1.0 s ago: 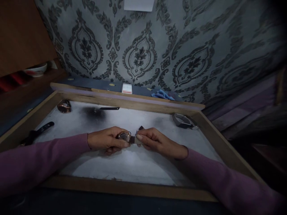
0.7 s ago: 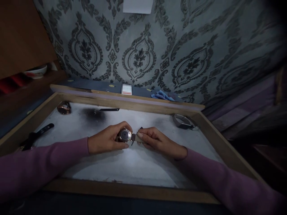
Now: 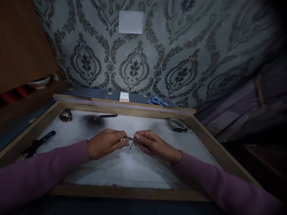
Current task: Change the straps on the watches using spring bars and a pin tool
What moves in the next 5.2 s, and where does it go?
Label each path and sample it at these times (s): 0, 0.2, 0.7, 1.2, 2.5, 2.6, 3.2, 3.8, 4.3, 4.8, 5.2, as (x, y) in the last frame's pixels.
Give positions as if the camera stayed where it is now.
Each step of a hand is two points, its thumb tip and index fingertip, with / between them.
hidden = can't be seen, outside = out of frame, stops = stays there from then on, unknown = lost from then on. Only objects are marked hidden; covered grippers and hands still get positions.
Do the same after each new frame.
rose-gold watch case: (124, 139) (123, 137) (121, 135) (122, 134) (123, 134) (123, 134) (123, 134) (124, 136) (124, 135) stops
left hand: (128, 142)/(125, 144) (129, 141)/(123, 147) (129, 138)/(123, 144) (130, 135)/(121, 140) (130, 136)/(122, 142) (130, 137)/(122, 142) (129, 137)/(123, 143) (130, 139)/(124, 144) (130, 137)/(122, 143) stops
right hand: (134, 134)/(136, 146) (134, 133)/(135, 145) (135, 129)/(136, 139) (132, 135)/(137, 147) (133, 137)/(134, 151) (133, 138)/(134, 151) (133, 138)/(135, 151) (131, 140)/(138, 153) (133, 140)/(139, 155) (133, 138)/(138, 150) (133, 136)/(138, 149)

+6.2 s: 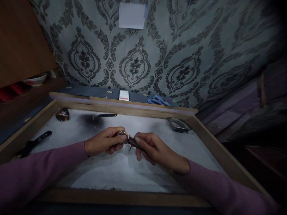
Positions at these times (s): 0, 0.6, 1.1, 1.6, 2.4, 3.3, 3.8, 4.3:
rose-gold watch case: (122, 134) (123, 135) (122, 137) (122, 141) (121, 139) (121, 143) (121, 141) (121, 140)
dark brown leather strap: (135, 143) (134, 143) (133, 145) (133, 149) (132, 147) (133, 150) (132, 147) (131, 147)
left hand: (129, 135)/(121, 142) (129, 136)/(121, 142) (129, 139)/(121, 144) (130, 143)/(121, 148) (129, 141)/(121, 145) (130, 146)/(123, 149) (131, 149)/(126, 146) (128, 148)/(123, 147)
right hand: (133, 138)/(137, 151) (133, 139)/(138, 152) (134, 140)/(138, 154) (133, 146)/(140, 157) (134, 144)/(141, 156) (136, 150)/(143, 158) (136, 147)/(138, 155) (135, 148)/(138, 156)

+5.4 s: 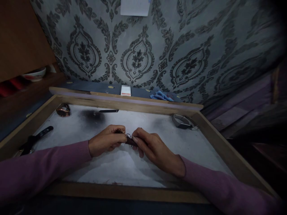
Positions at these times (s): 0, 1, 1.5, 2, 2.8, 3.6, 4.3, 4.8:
right hand: (134, 138)/(135, 145) (134, 140)/(135, 152) (133, 140)/(136, 152) (132, 140)/(135, 152) (132, 137)/(131, 151) stops

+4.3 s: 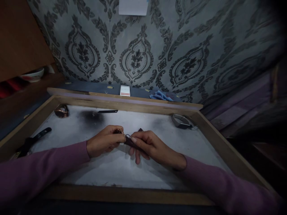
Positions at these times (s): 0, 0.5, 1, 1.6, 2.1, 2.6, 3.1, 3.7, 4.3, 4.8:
rose-gold watch case: (118, 133) (118, 132) (119, 132) (119, 133) (119, 136) (120, 138) (121, 137) stops
left hand: (127, 140)/(119, 138) (126, 139)/(120, 138) (127, 139)/(120, 138) (130, 139)/(121, 139) (130, 142)/(121, 141) (131, 144)/(122, 143) (131, 143)/(122, 141) (126, 143)/(121, 139) (125, 143)/(120, 140) (127, 144)/(121, 141)
right hand: (130, 139)/(130, 151) (129, 137)/(130, 150) (130, 137)/(132, 152) (130, 137)/(139, 152) (131, 139)/(140, 150) (133, 142)/(140, 151) (133, 141)/(140, 149) (132, 140)/(138, 150) stops

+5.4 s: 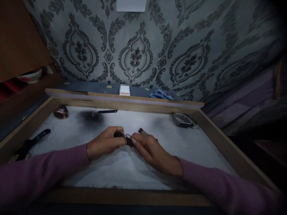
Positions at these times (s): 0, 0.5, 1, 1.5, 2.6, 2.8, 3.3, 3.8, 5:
right hand: (131, 139)/(139, 150) (131, 139)/(139, 150) (132, 138)/(139, 149) (131, 138)/(138, 149) (131, 138)/(136, 149) (132, 141)/(136, 150) (132, 141)/(136, 149) (131, 142)/(133, 151) (133, 138)/(133, 146)

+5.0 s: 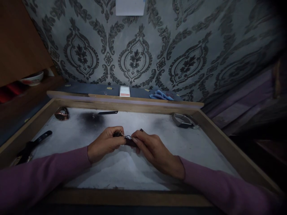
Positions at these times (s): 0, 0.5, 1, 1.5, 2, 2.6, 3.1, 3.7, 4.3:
rose-gold watch case: (118, 134) (118, 134) (119, 134) (118, 134) (118, 134) (119, 135) (120, 137) (121, 141) (122, 139)
dark brown leather strap: (130, 142) (130, 142) (130, 142) (130, 142) (130, 142) (131, 143) (132, 145) (133, 149) (134, 146)
left hand: (125, 142)/(120, 140) (125, 142)/(120, 140) (126, 142)/(120, 140) (126, 141)/(120, 139) (126, 141)/(120, 139) (127, 142)/(120, 141) (130, 143)/(122, 143) (134, 148)/(124, 147) (131, 146)/(123, 143)
right hand: (134, 139)/(133, 146) (133, 139)/(134, 147) (133, 139)/(134, 147) (133, 139)/(133, 146) (133, 138)/(133, 147) (131, 139)/(134, 150) (132, 138)/(139, 150) (134, 147)/(138, 156) (136, 144)/(141, 153)

